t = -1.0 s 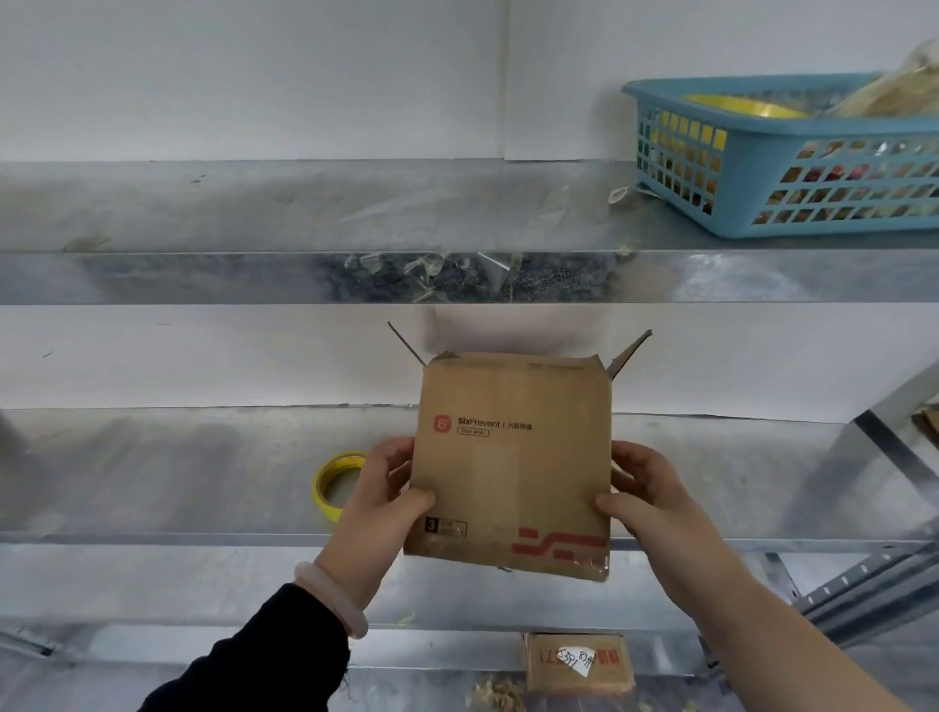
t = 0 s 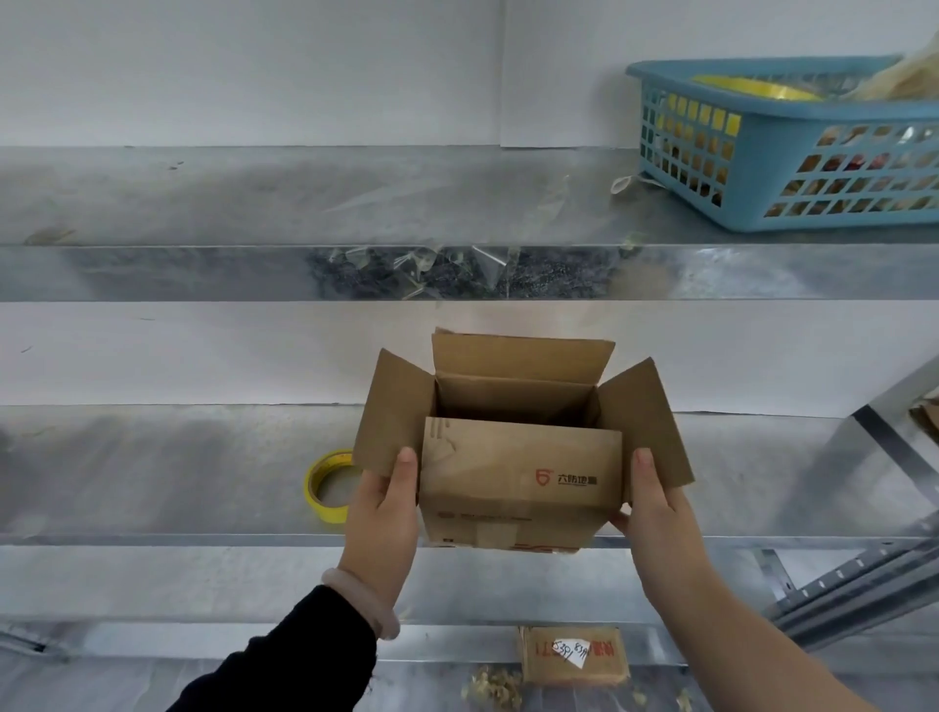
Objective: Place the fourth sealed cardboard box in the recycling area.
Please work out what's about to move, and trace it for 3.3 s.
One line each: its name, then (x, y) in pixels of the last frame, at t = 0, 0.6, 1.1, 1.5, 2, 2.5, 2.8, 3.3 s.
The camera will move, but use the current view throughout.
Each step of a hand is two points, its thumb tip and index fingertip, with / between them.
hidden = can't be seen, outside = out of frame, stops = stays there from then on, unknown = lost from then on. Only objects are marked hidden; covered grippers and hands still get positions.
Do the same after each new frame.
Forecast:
brown cardboard box with red logo: (519, 452) (513, 446) (514, 446) (518, 445) (315, 476) outside outside outside
left hand: (409, 445)/(424, 427) (414, 441)/(436, 429) (435, 462)/(422, 436) (394, 398)/(409, 395) (127, 486)/(151, 456) outside outside outside
right hand: (637, 449)/(624, 440) (603, 434)/(599, 429) (599, 467)/(612, 433) (647, 414)/(621, 405) (459, 428)/(439, 387) outside/(14, 415) outside outside

